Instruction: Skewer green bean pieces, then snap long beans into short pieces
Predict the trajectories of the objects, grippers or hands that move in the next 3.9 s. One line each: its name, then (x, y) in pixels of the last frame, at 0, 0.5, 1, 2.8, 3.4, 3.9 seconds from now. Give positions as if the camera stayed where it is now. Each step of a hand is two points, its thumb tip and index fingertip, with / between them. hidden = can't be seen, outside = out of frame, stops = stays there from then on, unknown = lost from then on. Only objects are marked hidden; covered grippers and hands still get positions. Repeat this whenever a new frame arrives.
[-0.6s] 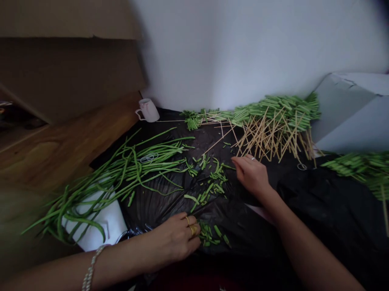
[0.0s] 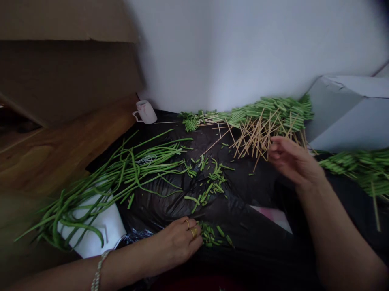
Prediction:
black plastic sheet: (240, 226) (240, 226) (240, 226) (241, 221) (235, 225) (221, 223)
pile of green bean scraps: (210, 235) (210, 235) (210, 235) (205, 202) (209, 199) (212, 185)
left hand: (194, 243)/(195, 248) (193, 244)/(194, 249) (233, 217)/(230, 215) (183, 214)/(182, 218) (196, 204)/(198, 201) (210, 203)/(217, 195)
right hand: (279, 141)/(273, 140) (324, 117)/(316, 119) (282, 221)/(279, 217) unknown

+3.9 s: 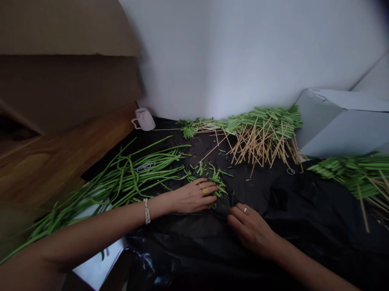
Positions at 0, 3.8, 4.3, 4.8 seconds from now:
black plastic sheet: (222, 230) (212, 217) stops
white cord: (145, 167) (136, 154) (156, 105) (141, 103)
left hand: (210, 211)/(218, 202) (198, 171)/(199, 169) (199, 169)/(197, 172) (199, 169)/(198, 173)
right hand: (234, 222)/(232, 228) (137, 152)/(139, 155) (137, 68)/(145, 76) (142, 83)/(141, 87)

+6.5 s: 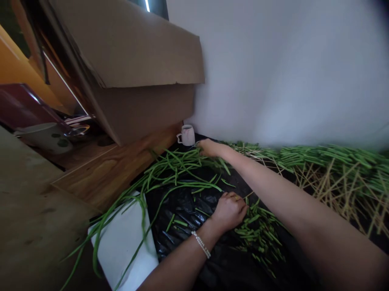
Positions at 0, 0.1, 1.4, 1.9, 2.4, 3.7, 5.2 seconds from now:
long green bean: (204, 159) (207, 158) hidden (295, 206) (299, 212) (300, 213) (307, 212)
left hand: (249, 207)/(244, 209) (248, 207)/(244, 209) (249, 204)/(246, 209) (254, 206)/(255, 204) (269, 238)/(262, 229) (247, 207)/(249, 211) (233, 193)/(229, 202)

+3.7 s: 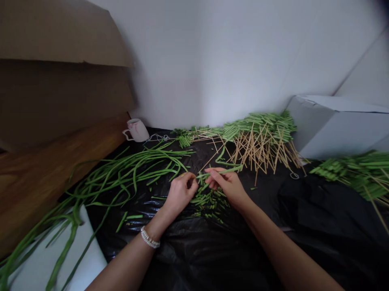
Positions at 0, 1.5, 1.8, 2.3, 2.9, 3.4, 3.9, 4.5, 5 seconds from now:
long green bean: (231, 169) (235, 166) (228, 170) (222, 166) (217, 170) (225, 165) (216, 167) (212, 166) (208, 166)
left hand: (194, 180)/(197, 183) (178, 171)/(176, 180) (200, 174)/(204, 184) (203, 183)/(208, 181) (190, 180)/(190, 186) (187, 176)/(187, 183) (206, 185)/(206, 194) (207, 184)/(204, 189) (202, 185)/(199, 191)
right hand: (210, 171)/(205, 171) (225, 163)/(222, 166) (208, 174)/(208, 178) (212, 172)/(212, 173) (203, 183)/(199, 183) (221, 167)/(221, 166) (212, 174)/(210, 177) (210, 176)/(208, 178) (209, 181)/(207, 182)

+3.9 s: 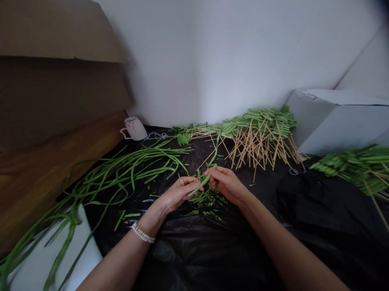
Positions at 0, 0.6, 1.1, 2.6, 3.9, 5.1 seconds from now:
long green bean: (213, 164) (209, 164) (205, 164) (208, 165) (237, 173) (239, 174)
left hand: (202, 182)/(203, 192) (203, 182)/(202, 186) (198, 182)/(195, 188) (208, 193)/(207, 200) (194, 168)/(189, 182) unknown

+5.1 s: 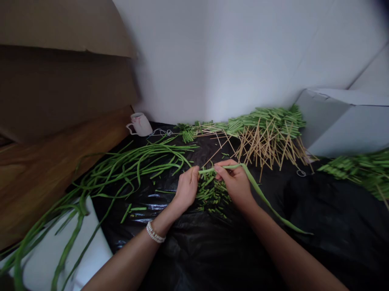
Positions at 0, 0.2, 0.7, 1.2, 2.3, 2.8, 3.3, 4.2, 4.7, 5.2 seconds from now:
long green bean: (248, 172) (251, 171) (250, 173) (253, 178) (257, 177) (250, 177) (235, 164) (228, 163) (239, 163) (227, 164)
right hand: (215, 166)/(216, 168) (219, 163)/(222, 165) (218, 164)/(221, 166) (209, 177)/(214, 176) (212, 174)/(216, 179) (213, 177)/(221, 184) (218, 169)/(219, 172) (216, 167)/(219, 176) (213, 177)/(213, 179) (215, 171)/(217, 174)

